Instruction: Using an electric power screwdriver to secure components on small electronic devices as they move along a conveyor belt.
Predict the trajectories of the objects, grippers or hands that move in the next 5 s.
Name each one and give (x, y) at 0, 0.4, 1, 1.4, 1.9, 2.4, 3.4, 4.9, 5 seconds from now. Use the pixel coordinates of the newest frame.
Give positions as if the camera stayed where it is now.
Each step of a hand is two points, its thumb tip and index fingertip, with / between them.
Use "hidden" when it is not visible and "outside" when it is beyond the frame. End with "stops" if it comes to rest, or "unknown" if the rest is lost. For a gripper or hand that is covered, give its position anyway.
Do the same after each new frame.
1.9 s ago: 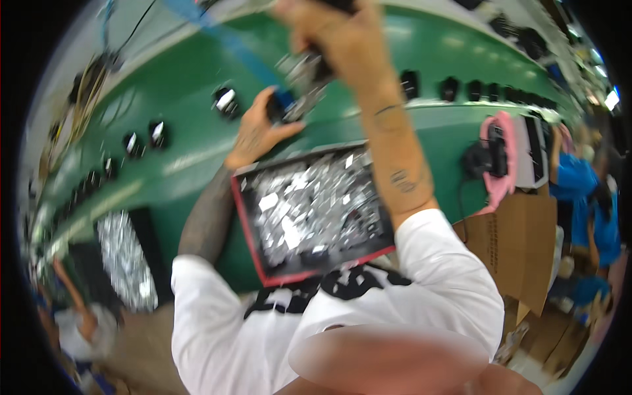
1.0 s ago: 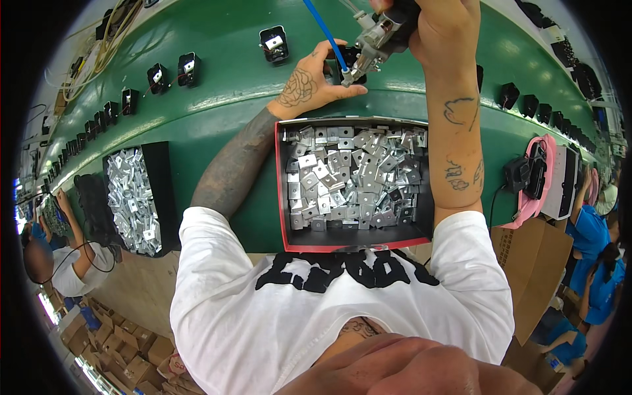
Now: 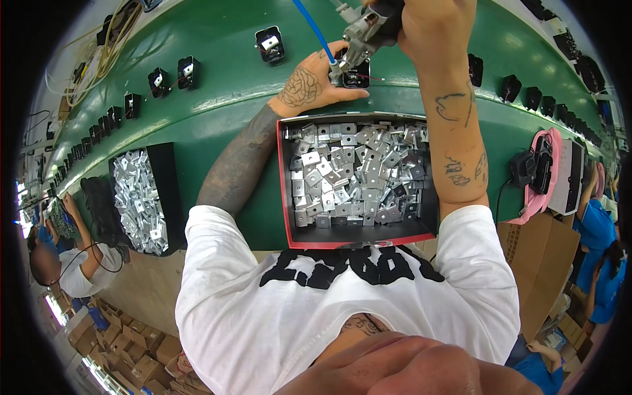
black power screwdriver with blue hose: (382, 20) (375, 22) (383, 20) outside outside outside outside outside outside
small black device housing: (353, 70) (349, 73) (342, 59) (335, 62) (335, 62) (335, 62) (335, 62) (318, 58) (319, 58)
left hand: (359, 95)/(347, 49) (359, 97)/(348, 49) (353, 82)/(338, 39) (313, 103)/(314, 71) (329, 178)/(336, 168) (317, 175)/(331, 165) (269, 35)/(271, 26) (309, 52)/(305, 44) (312, 50)/(308, 40)

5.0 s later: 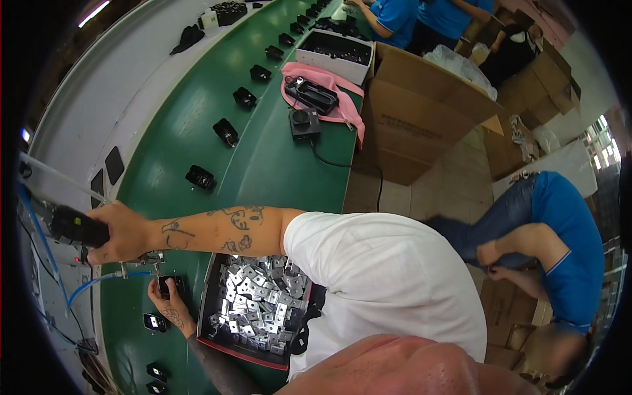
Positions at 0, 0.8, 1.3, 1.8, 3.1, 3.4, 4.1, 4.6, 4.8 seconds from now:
black power screwdriver with blue hose: (91, 232) (124, 185) (115, 154) (105, 174) (100, 155) (130, 211) (74, 247) (98, 214) (109, 188)
small black device housing: (172, 286) (171, 267) (167, 269) (166, 271) (161, 270) (155, 284) (147, 294) (142, 302) (142, 302)
small black device housing: (200, 178) (200, 178) (200, 178) (200, 178) (200, 178) (200, 178) (200, 178) (176, 251) (174, 269)
silver metal bracket: hidden hidden hidden hidden hidden (153, 282) (146, 292) (141, 300) (141, 300)
left hand: (169, 282)/(162, 280) (169, 255)/(160, 249) (163, 261)/(154, 254) (154, 256)/(144, 255) (172, 253)/(153, 252) (170, 280)/(142, 279) (208, 212)/(182, 189) (195, 248)/(170, 233) (192, 262)/(169, 255)
right hand: (99, 262)/(101, 244) (98, 169)/(94, 179) (96, 156)/(96, 163) (79, 178)/(85, 179) (79, 153)/(81, 155) (79, 201)/(83, 198) (92, 257)/(90, 239) (83, 225)/(87, 215) (81, 190)/(83, 188)

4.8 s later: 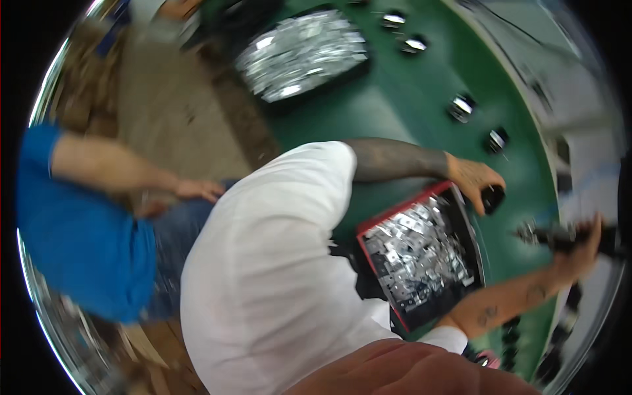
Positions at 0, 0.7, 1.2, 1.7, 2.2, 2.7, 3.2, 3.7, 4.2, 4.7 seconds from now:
black power screwdriver with blue hose: (578, 238) (570, 245) (559, 223) (546, 218) (552, 226) (546, 217) (537, 206) (568, 237) stops
small black device housing: (492, 197) (490, 183) (492, 187) (494, 191) (488, 195) (489, 201) (487, 197) (491, 183) stops
left hand: (482, 214)/(499, 196) (478, 199)/(499, 173) (477, 205)/(498, 178) (475, 205)/(497, 179) (472, 204)/(495, 181) (473, 209)/(497, 185) (472, 207)/(495, 183) (480, 192)/(502, 166) (425, 253)/(432, 248) (428, 241)/(431, 236)
right hand: (598, 220)/(595, 216) (591, 235)/(587, 229) (581, 207)/(584, 199) (572, 205)/(572, 198) (583, 244)/(583, 237) (579, 199)/(580, 195) (570, 195)/(570, 195) (585, 225)/(585, 221) (585, 221)/(587, 216) unknown

